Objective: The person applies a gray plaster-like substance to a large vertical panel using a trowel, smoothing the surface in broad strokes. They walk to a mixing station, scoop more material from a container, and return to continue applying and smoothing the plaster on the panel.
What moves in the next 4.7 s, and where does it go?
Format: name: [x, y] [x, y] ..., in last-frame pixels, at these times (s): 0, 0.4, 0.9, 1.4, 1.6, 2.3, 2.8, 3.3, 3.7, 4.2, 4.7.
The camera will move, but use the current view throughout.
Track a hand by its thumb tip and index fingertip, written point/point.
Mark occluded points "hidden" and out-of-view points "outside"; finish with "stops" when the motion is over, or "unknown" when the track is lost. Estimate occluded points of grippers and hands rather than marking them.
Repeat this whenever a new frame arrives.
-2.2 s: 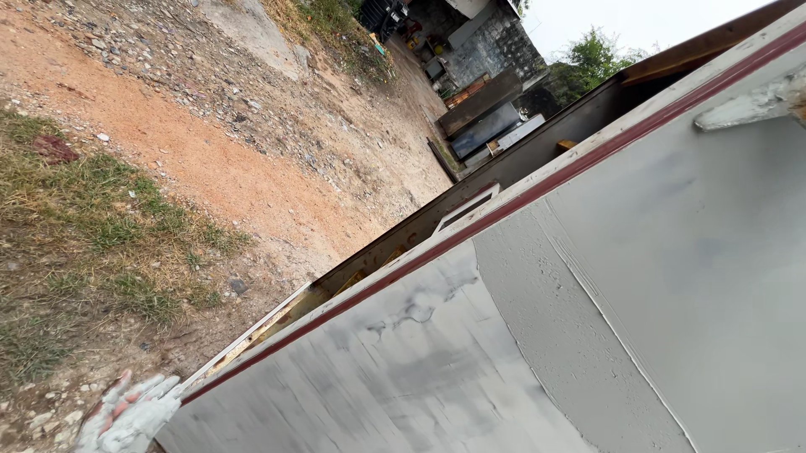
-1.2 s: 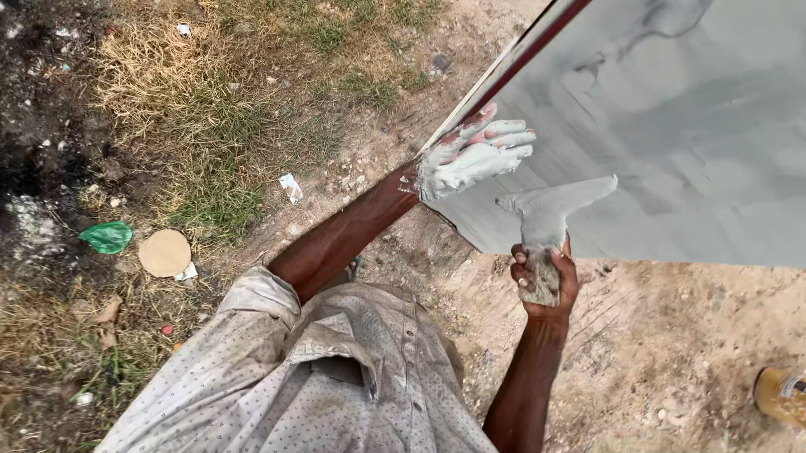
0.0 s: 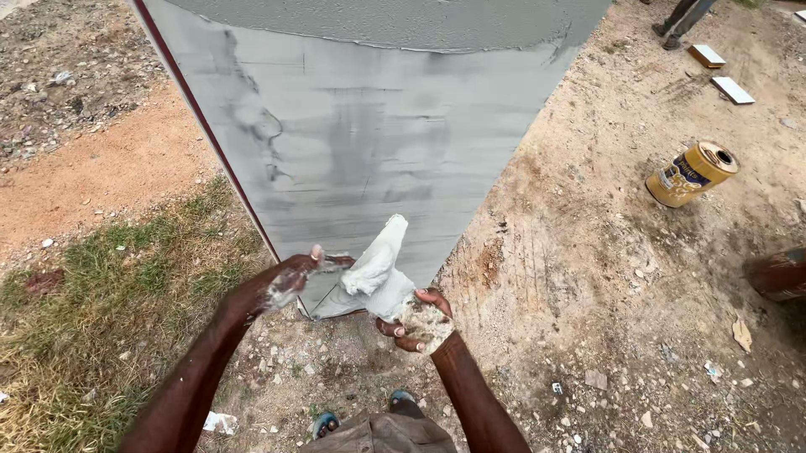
wide putty scraper: [390, 294] [368, 321] [383, 322] [422, 298] [397, 289] [455, 270] [547, 221] outside [524, 141] [451, 255] [560, 120]
left hand: [264, 244]/[318, 238] [289, 253]/[347, 238] [279, 242]/[336, 212] [317, 239]/[364, 248] [300, 256]/[337, 237] [325, 250]/[356, 230] [342, 238]/[391, 221] [296, 321]/[331, 295] [320, 279]/[351, 245] [312, 235]/[374, 206] [262, 268]/[314, 245]
right hand: [413, 289]/[370, 285] [402, 316]/[352, 316] [417, 315]/[377, 318] [448, 314]/[405, 305] [409, 331]/[411, 279] [462, 300]/[451, 267] [534, 252]/[544, 227] [610, 64]/outside outside [475, 269]/[449, 247] [546, 169]/[570, 125]

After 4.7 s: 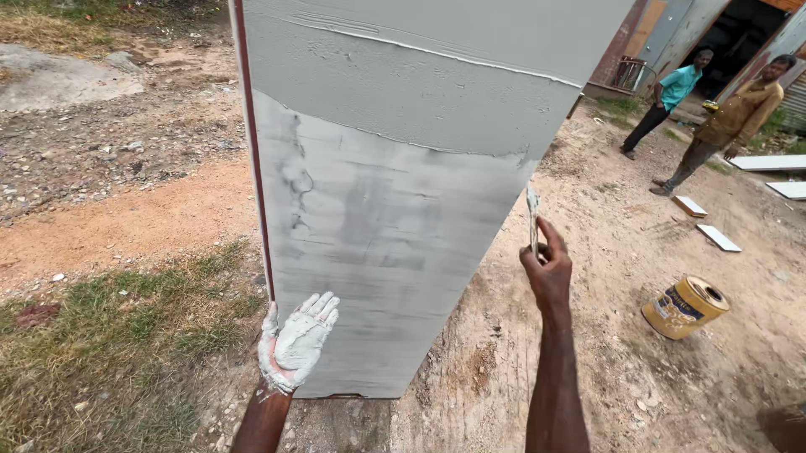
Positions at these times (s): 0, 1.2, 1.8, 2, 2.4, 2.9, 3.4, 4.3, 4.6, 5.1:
wide putty scraper: [533, 216] [597, 124] [617, 20] outside outside outside [700, 41] [411, 338] [346, 388] [316, 387]
left hand: [271, 304]/[320, 294] [334, 248]/[376, 222] [241, 277]/[288, 254] [209, 279]/[257, 255] [186, 266]/[231, 250] [220, 259]/[258, 244] [300, 274]/[338, 254] [342, 283]/[377, 290] [339, 304]/[368, 303] [252, 268]/[311, 277]
right hand: [522, 254]/[541, 222] [619, 155]/[596, 136] [572, 80]/[600, 31] outside outside outside [682, 1]/outside [427, 354]/[408, 332] [379, 374]/[336, 380] [361, 377]/[305, 385]

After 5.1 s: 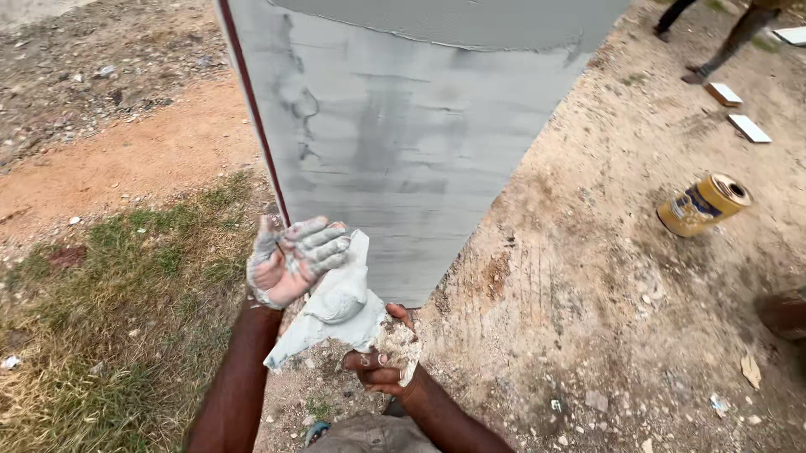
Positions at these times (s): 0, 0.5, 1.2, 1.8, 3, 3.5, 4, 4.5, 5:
wide putty scraper: [350, 321] [331, 293] [351, 322] [302, 6] [435, 27] [568, 54] [561, 105] [406, 261] outside
left hand: [263, 208]/[328, 213] [282, 273]/[328, 255] [288, 215]/[342, 216] [267, 307]/[277, 319] [300, 286]/[317, 280] [327, 268]/[349, 263] [400, 197]/[424, 197] [350, 214]/[380, 196] [263, 156]/[263, 145]
right hand: [393, 308]/[339, 321] [347, 341]/[337, 286] [381, 345]/[362, 307] [371, 33]/outside [463, 71]/[440, 47] [575, 100]/[569, 67] [556, 155]/[565, 110] [422, 301]/[414, 255] [445, 68]/outside

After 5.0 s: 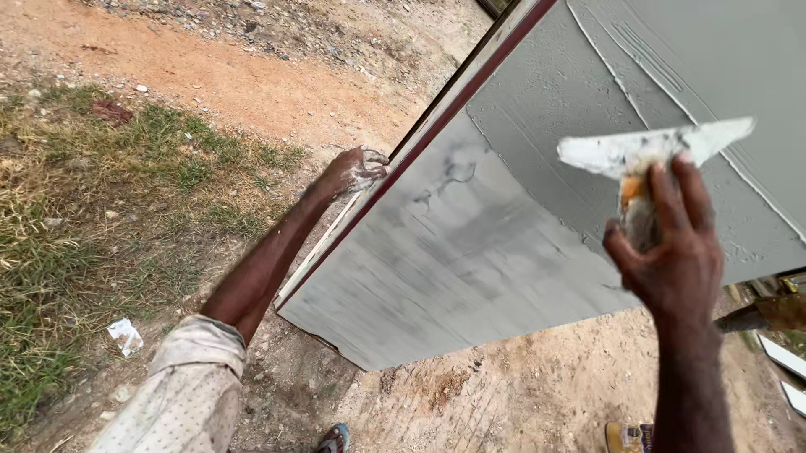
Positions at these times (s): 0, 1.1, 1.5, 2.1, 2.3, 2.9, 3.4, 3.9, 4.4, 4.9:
wide putty scraper: [649, 164] [596, 23] [603, 38] [723, 181] [769, 245] [568, 324] [396, 344] [445, 339] [565, 74] [549, 68]
left hand: [384, 172]/[385, 162] [408, 164]/[397, 166] [402, 164]/[396, 166] [394, 160]/[388, 161] [387, 157]/[382, 159] [456, 262]/[487, 278] [345, 264]/[389, 261] [328, 268]/[381, 303] [257, 301]/[305, 303] [238, 310]/[283, 307]
right hand: [609, 231]/[652, 175] [613, 110]/[606, 30] [617, 119]/[614, 43] [716, 241]/[731, 180] [760, 293]/[776, 244] [563, 368]/[584, 323] [398, 394]/[398, 343] [457, 371]/[452, 339] [580, 154]/[568, 83] [572, 146]/[559, 78]

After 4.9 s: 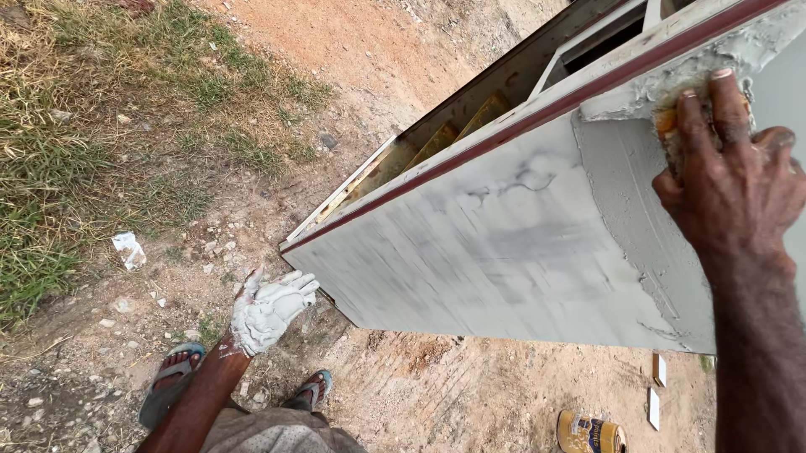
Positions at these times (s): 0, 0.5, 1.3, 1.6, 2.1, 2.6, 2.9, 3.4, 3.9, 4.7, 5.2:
wide putty scraper: [683, 91] [702, 148] [788, 401] [613, 371] [415, 355] [486, 357] [615, 224] [607, 131] [623, 166] [703, 355] [539, 395]
left hand: [258, 267]/[302, 271] [341, 249]/[377, 262] [439, 280]/[458, 299] [514, 290]/[538, 320] [388, 261]/[411, 257] [359, 238]/[415, 253] [304, 242]/[344, 249] [240, 272]/[278, 272] [282, 251]/[320, 251] [342, 250]/[373, 256] [445, 285]/[489, 316]
right hand: [673, 186]/[693, 107] [678, 227]/[708, 151] [739, 430]/[767, 393] [595, 413]/[628, 376] [411, 387]/[423, 349] [496, 378]/[487, 353] [590, 287]/[627, 241] [609, 195]/[610, 146] [607, 229]/[620, 175] [683, 401]/[701, 370] [546, 429]/[529, 390]

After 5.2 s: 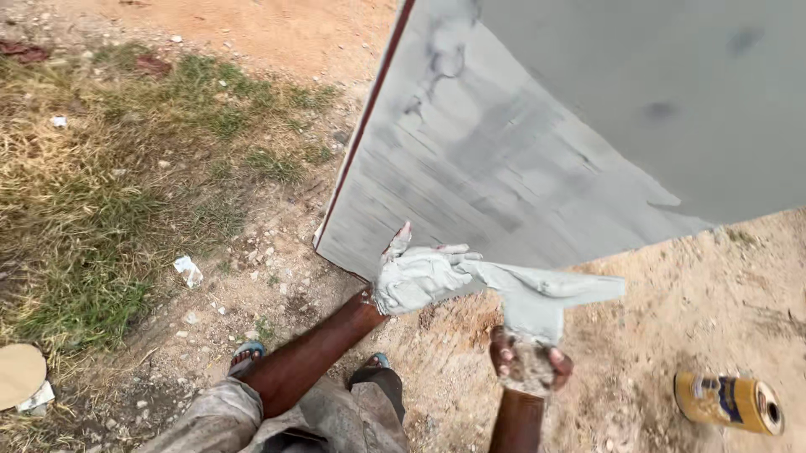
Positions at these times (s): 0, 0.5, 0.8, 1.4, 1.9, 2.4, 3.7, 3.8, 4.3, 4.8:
wide putty scraper: [534, 315] [372, 255] [414, 84] [377, 164] [349, 223] [330, 222] outside outside outside outside
left hand: [402, 220]/[463, 242] [341, 229]/[317, 185] [180, 188]/[236, 170] [184, 210]/[234, 194] [211, 160]/[287, 151] [181, 124]/[256, 130] outside outside outside outside
right hand: [549, 351]/[521, 311] [390, 303]/[383, 254] [459, 150]/[419, 92] unknown

